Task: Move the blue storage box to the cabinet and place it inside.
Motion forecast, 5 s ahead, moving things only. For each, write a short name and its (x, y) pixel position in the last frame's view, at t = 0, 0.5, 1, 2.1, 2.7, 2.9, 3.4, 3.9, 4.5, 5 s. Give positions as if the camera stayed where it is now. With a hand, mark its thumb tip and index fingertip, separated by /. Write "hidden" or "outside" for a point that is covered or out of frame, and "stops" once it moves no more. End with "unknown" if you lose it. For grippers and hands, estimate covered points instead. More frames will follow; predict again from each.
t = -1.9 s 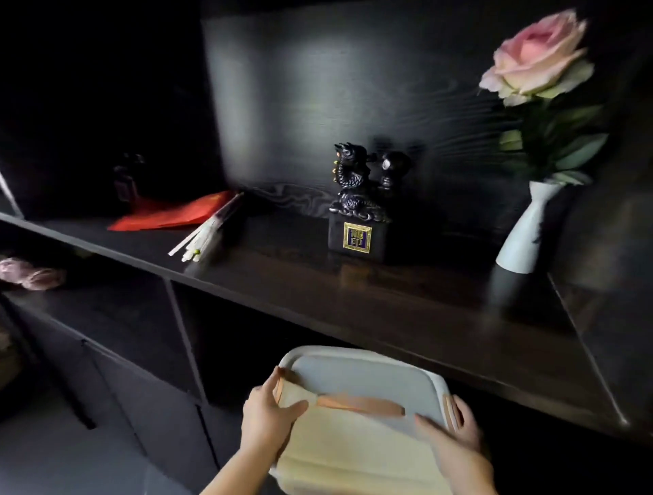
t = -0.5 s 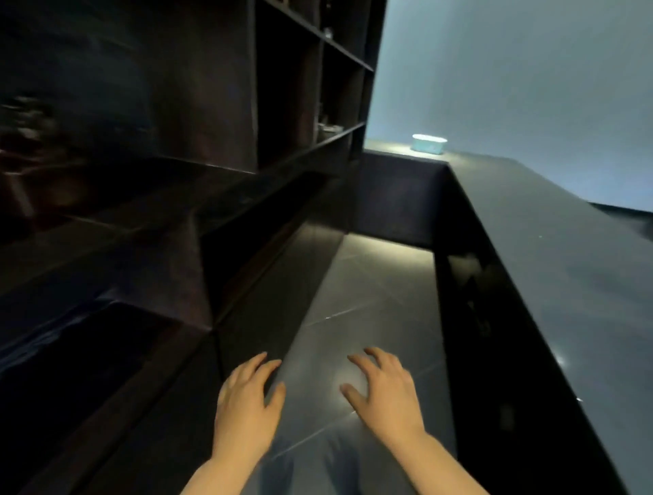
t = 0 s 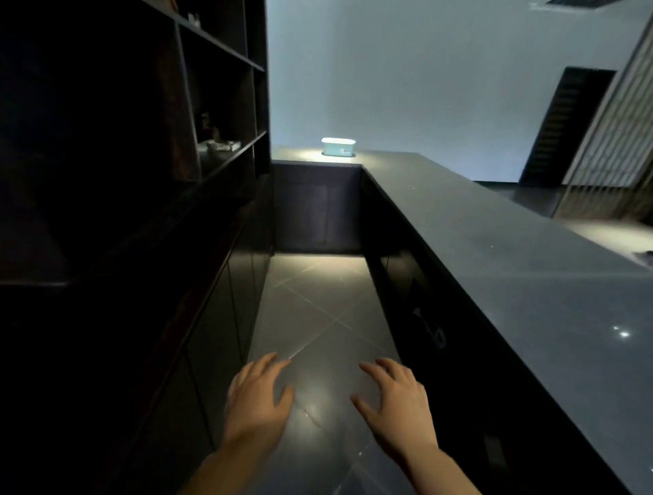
blue storage box: (338, 147) (338, 147) (338, 147) (338, 147) (338, 147) (338, 147) (338, 147) (337, 148) (347, 151) (376, 159)
left hand: (291, 377)/(288, 350) (327, 254)/(326, 242) (318, 216)/(316, 209) (328, 164)/(327, 161) (329, 153)/(329, 150) (332, 149)/(331, 147) (329, 141)/(328, 139) (330, 140)/(326, 139) (339, 142)/(336, 140) (372, 148)/(377, 147)
right hand: (349, 391)/(357, 356) (362, 261)/(368, 246) (341, 215)/(344, 207) (345, 166)/(346, 161) (343, 156)/(345, 152) (347, 152)/(348, 149) (348, 145)/(350, 141) (347, 142)/(352, 142) (358, 145)/(362, 144) (382, 152)/(389, 152)

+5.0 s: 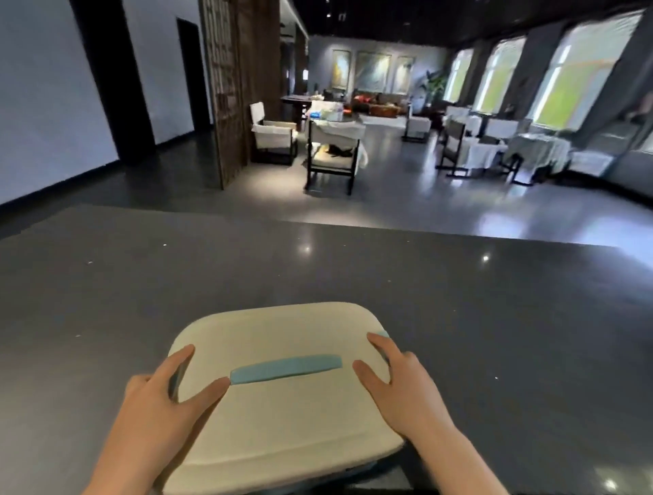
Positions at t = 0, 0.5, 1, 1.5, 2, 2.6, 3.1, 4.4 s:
blue storage box: (286, 393) outside outside outside outside outside hidden hidden
left hand: (229, 376)/(195, 340) outside/(637, 361) outside outside outside outside unknown
right hand: (358, 356)/(370, 327) outside outside outside unknown

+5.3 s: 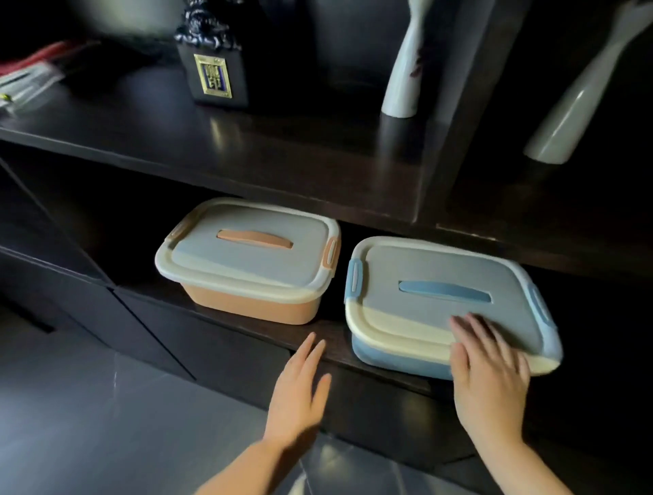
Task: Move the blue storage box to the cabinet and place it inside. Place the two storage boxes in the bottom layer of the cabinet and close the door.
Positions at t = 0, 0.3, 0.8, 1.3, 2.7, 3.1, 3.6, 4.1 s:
dark cabinet door, right-hinged: (393, 413) (393, 413) (393, 413) (392, 440) outside (458, 492) stops
dark cabinet door, left-hinged: (225, 352) (225, 352) (225, 352) (225, 352) (225, 352) (225, 352) (225, 352) (191, 373)
left hand: (329, 373)/(327, 336) (286, 398)/(291, 368) (277, 379)/(295, 351) (281, 424)/(293, 424) outside/(311, 485) (232, 382)/(252, 352) (262, 374)/(271, 338) (219, 439)/(231, 417)
right hand: (457, 344)/(452, 321) (337, 425)/(320, 391) (289, 417)/(303, 364) (271, 422)/(283, 419) outside (254, 407)/(277, 378) (284, 383)/(308, 353) (238, 439)/(244, 448)

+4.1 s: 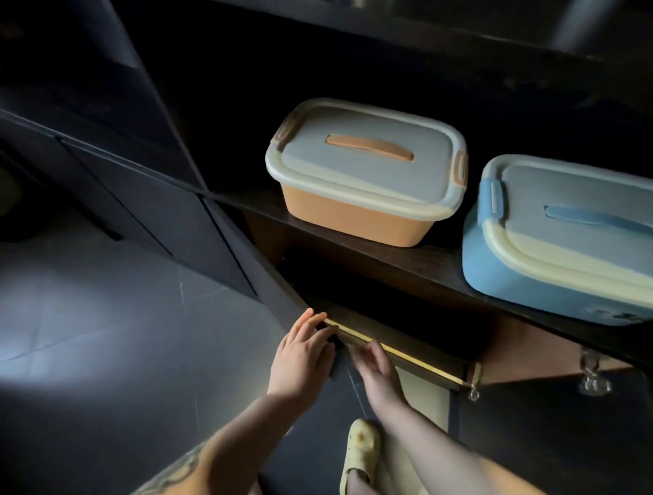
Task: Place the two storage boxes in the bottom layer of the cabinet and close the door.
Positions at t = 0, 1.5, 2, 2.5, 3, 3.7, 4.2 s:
orange storage box: (367, 171) (367, 171) (367, 172) (364, 191) (305, 245) (283, 334) (324, 310)
dark cabinet door, left-hinged: (273, 286) (80, 324) (214, 270) stops
left hand: (330, 344)/(336, 326) (165, 308)/(178, 280) (319, 154)/(303, 123) (304, 186)/(268, 145) (248, 261)/(204, 189) (245, 346)/(233, 317) (294, 313)/(291, 292)
right hand: (348, 346)/(353, 355) (210, 306)/(229, 280) (417, 185)/(461, 160) (405, 218)/(471, 178) (344, 269)/(421, 225) (303, 349)/(353, 319) (340, 327)/(369, 310)

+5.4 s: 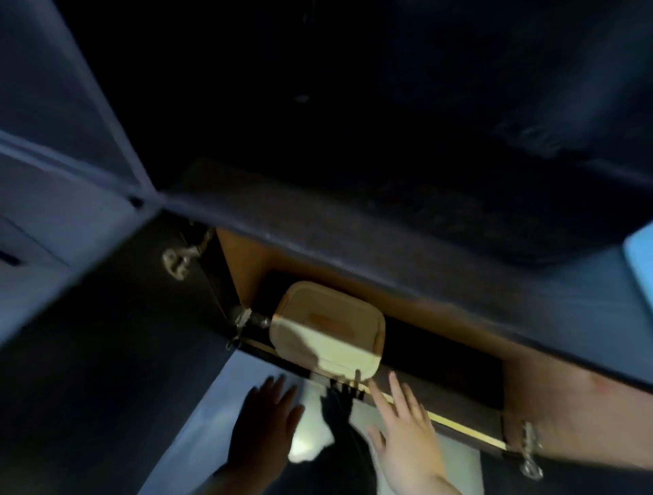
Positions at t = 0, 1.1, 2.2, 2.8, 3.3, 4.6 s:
blue storage box: (642, 260) (608, 278) outside (461, 444) (435, 382) (465, 421)
left hand: (299, 390)/(296, 401) outside outside (429, 452)/(414, 406) (428, 417)/(402, 362) unknown
right hand: (365, 420)/(371, 373) outside outside (530, 487)/(556, 471) (475, 416)/(495, 402) outside

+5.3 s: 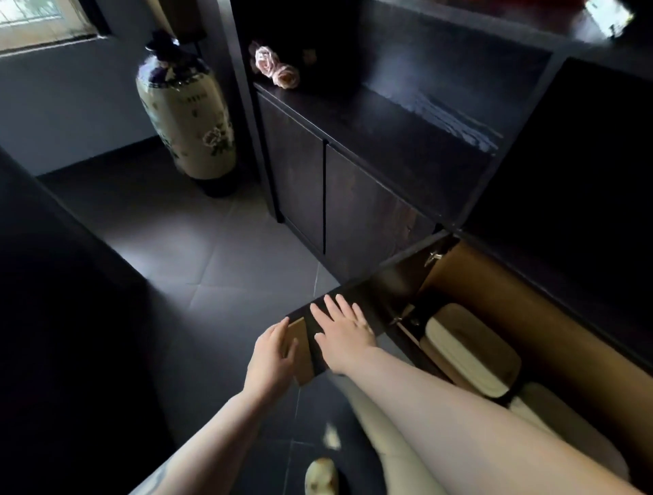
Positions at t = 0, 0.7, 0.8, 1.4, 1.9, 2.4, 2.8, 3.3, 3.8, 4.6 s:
dark cabinet door, left-hinged: (367, 301) (425, 338) (443, 346) (462, 327) (465, 316) stops
left hand: (295, 340)/(286, 317) (454, 453)/(470, 430) (501, 455)/(537, 448) (604, 429)/(587, 389) (652, 481)/outside outside outside outside (647, 488)/(638, 473) (650, 403)/(622, 408)
right hand: (317, 329)/(314, 298) (480, 435)/(472, 401) (531, 446)/(525, 413) (635, 420)/(647, 400) outside outside outside outside outside outside

